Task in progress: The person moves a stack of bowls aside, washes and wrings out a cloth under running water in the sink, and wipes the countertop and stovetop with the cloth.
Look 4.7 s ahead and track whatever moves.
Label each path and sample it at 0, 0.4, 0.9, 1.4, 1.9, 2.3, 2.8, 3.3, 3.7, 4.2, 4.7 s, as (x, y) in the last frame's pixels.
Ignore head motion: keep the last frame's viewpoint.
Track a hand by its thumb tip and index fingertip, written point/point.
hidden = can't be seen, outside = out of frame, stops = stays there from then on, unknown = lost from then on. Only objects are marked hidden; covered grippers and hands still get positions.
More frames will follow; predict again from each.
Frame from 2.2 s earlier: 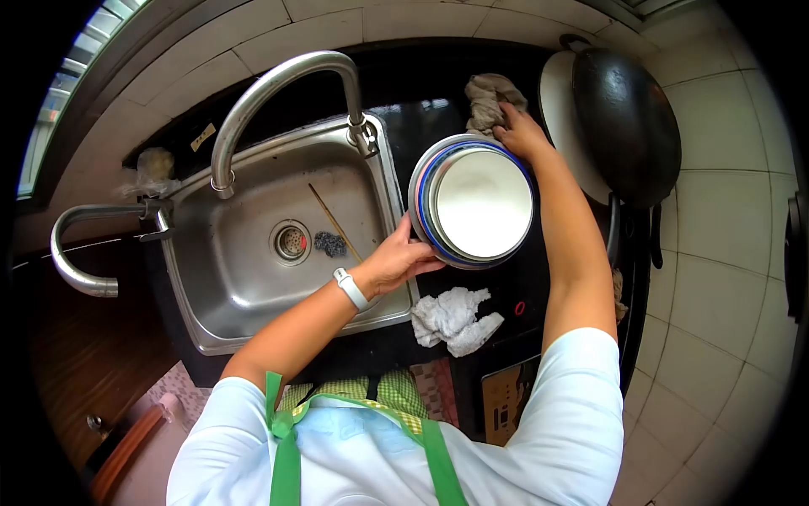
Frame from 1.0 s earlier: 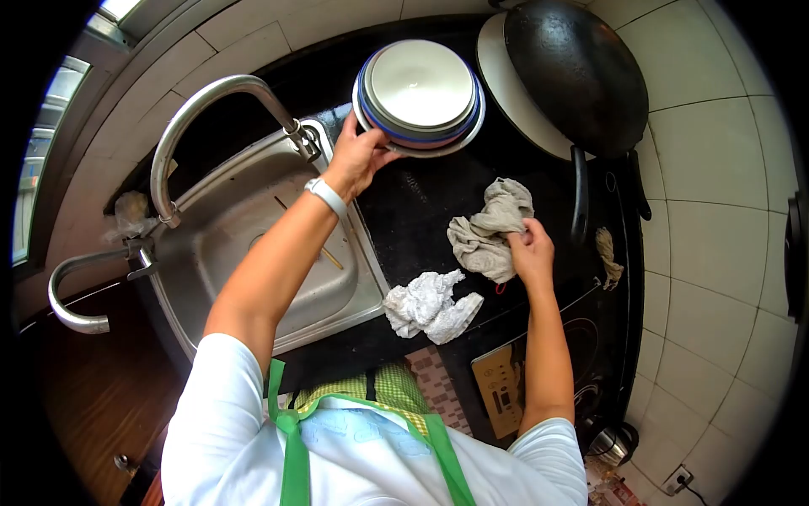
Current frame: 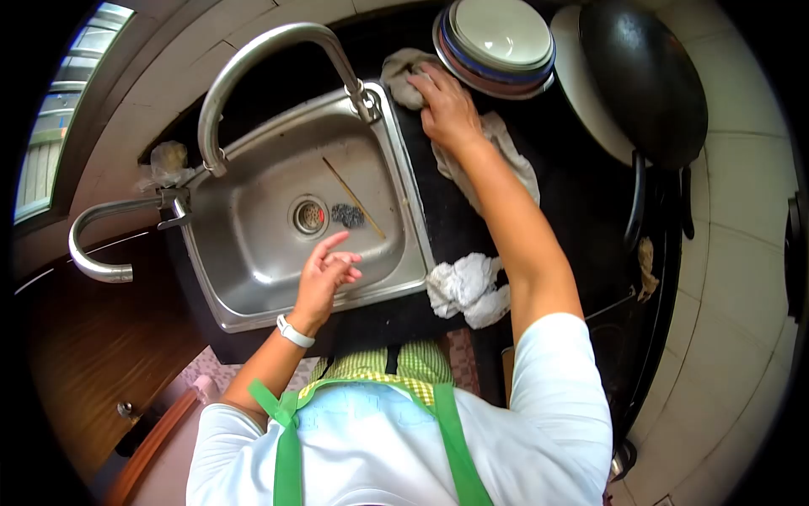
beige cloth: (455, 126) (478, 210) (484, 243) (488, 233) (314, 266) (217, 298) (216, 263) (216, 266) (219, 257) stops
left hand: (348, 256)/(346, 234) (402, 232)/(406, 213) (439, 249)/(460, 219) (454, 213)/(460, 194) (257, 233)/(299, 233) (192, 288)/(207, 277) (158, 226)/(159, 214) (173, 239)/(173, 225) (218, 266)/(254, 281) (196, 264)/(206, 260) (200, 253)/(219, 244)
right hand: (430, 105)/(413, 81) (451, 221)/(435, 212) (495, 331)/(503, 317) (456, 312)/(490, 284) (354, 242)/(353, 192) (218, 248)/(207, 246) (213, 246)/(204, 240) (217, 246)/(203, 240) (222, 250)/(206, 235) (228, 215)/(240, 207) (219, 247)/(232, 235)

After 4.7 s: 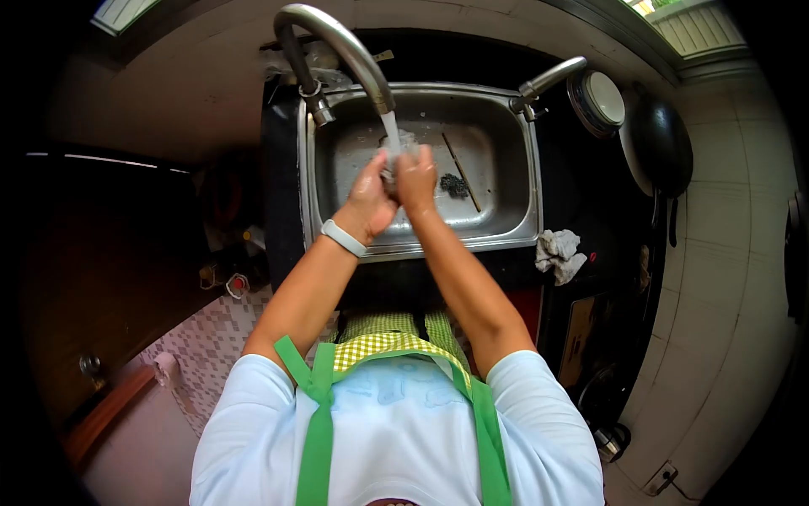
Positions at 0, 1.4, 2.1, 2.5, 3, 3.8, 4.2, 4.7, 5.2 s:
beige cloth: (397, 158) (392, 175) (397, 164) (387, 192) (383, 180) (398, 209) (393, 209) (383, 182) (375, 171)
left hand: (384, 149)/(405, 150) (374, 151)/(385, 159) (372, 158)/(387, 162) (367, 162)/(387, 160) (375, 161)/(373, 160) (394, 207)/(384, 196) (356, 185)/(372, 189) (317, 156)/(329, 150) (317, 162)/(337, 154)
right hand: (401, 154)/(406, 151) (379, 177)/(397, 163) (377, 157)/(390, 154) (408, 156)/(394, 152) (388, 162)/(387, 158) (397, 191)/(381, 196) (414, 191)/(412, 182) (450, 168)/(453, 162) (422, 158)/(409, 147)

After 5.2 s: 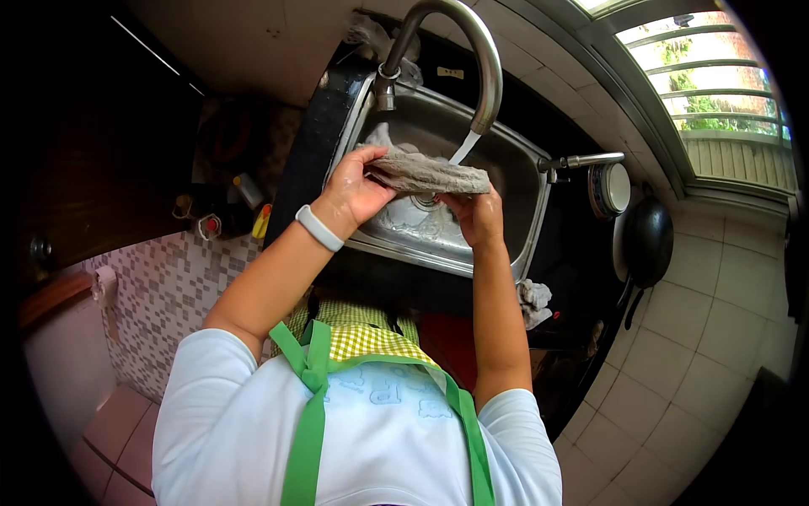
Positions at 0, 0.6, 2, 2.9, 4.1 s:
beige cloth: (427, 173) (483, 183) (447, 197) (499, 233) (537, 290)
left hand: (385, 142)/(403, 143) (446, 140)/(453, 152) (449, 213)/(443, 193) (509, 243)/(507, 241) (503, 239)/(497, 239)
right hand: (468, 180)/(461, 166) (524, 197)/(518, 173) (451, 167)/(455, 165) (501, 203)/(506, 201) (578, 329)/(581, 309)

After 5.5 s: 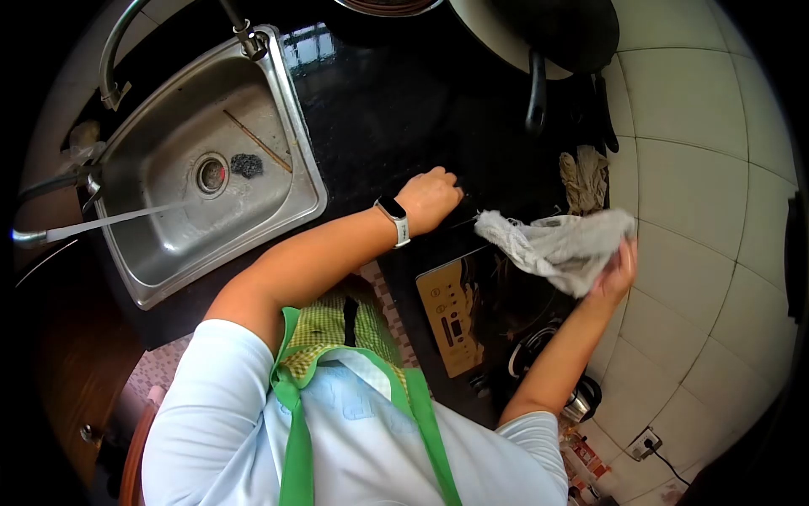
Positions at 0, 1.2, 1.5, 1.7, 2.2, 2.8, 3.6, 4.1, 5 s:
white cloth: (559, 247) (345, 57) (372, 185) (396, 148) (508, 194) (469, 202) (403, 264) (447, 380) (395, 263)
red rubber band: hidden (236, 224) (271, 153) (328, 105) (437, 61) hidden hidden hidden hidden
left hand: (445, 201)/(453, 195) (234, 225)/(232, 224) (264, 154)/(264, 152) (327, 109)/(324, 108) (435, 58)/(433, 52) (378, 141)/(385, 141) (373, 267)/(389, 266) (380, 267)/(387, 271) (367, 253)/(380, 249)
right hand: (621, 237)/(622, 217) (296, 83)/(290, 64) (357, 231)/(337, 207) (386, 151)/(369, 125) (538, 183)/(546, 165) (458, 206)/(473, 202) (378, 294)/(395, 292) (465, 411)/(472, 393) (393, 294)/(413, 294)

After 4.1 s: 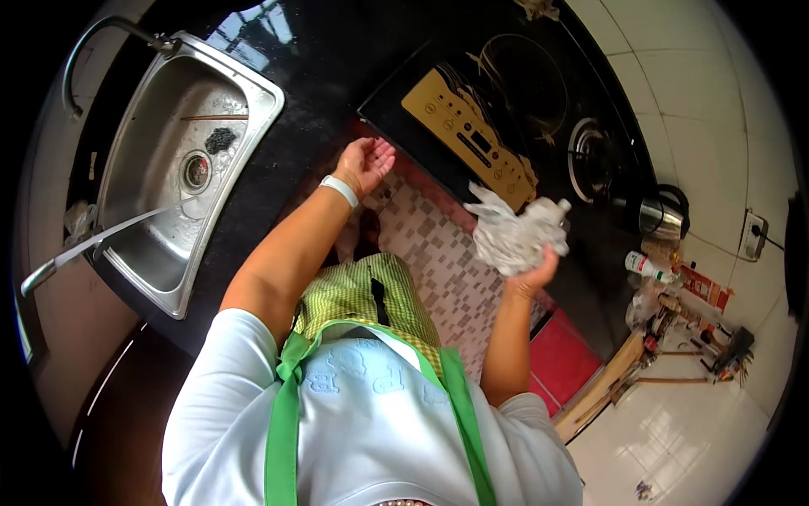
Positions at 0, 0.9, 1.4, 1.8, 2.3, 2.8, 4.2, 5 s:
white cloth: (516, 231) (387, 134) (334, 131) (230, 222) (206, 314) (181, 353) (145, 201) (128, 222)
left hand: (372, 136)/(382, 137) (349, 128)/(361, 119) (294, 183)/(296, 170) (256, 244)/(261, 227) (220, 323)/(219, 315) (214, 348)/(211, 339) (130, 321)/(124, 303) (123, 224)/(123, 206)
right hand: (550, 243)/(546, 221) (391, 141)/(412, 133) (331, 109)/(341, 86) (239, 249)/(234, 222) (195, 297)/(192, 280) (199, 362)/(181, 350) (120, 178)/(123, 192) (109, 236)/(116, 228)

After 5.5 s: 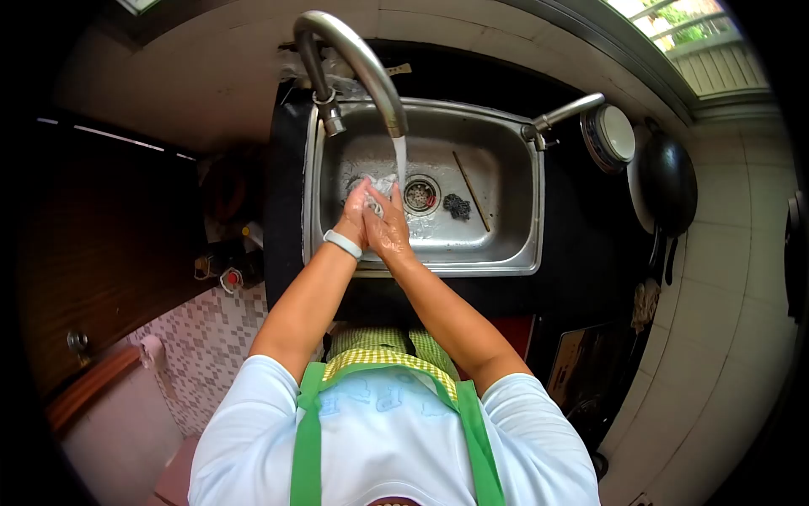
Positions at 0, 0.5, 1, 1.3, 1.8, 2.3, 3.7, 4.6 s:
white cloth: (379, 192) (414, 196) (397, 205) (385, 184) (375, 188) (417, 213) (333, 256) (333, 256)
wooden chopstick: (471, 191) (471, 191) (471, 191) (471, 191) (471, 191) (471, 191) (420, 204) (400, 178)
left hand: (371, 176)/(396, 183) (398, 213)/(398, 201) (389, 168)/(400, 175) (383, 172)/(403, 180) (368, 174)/(388, 175) (393, 193)/(405, 205) (351, 160)/(371, 164) (339, 185)/(338, 181)
right hand: (368, 199)/(374, 184) (405, 211)/(401, 194) (429, 203)/(418, 181) (378, 194)/(392, 190) (377, 191)/(384, 188) (450, 174)/(447, 184) (446, 223)/(435, 221) (452, 161)/(444, 167)

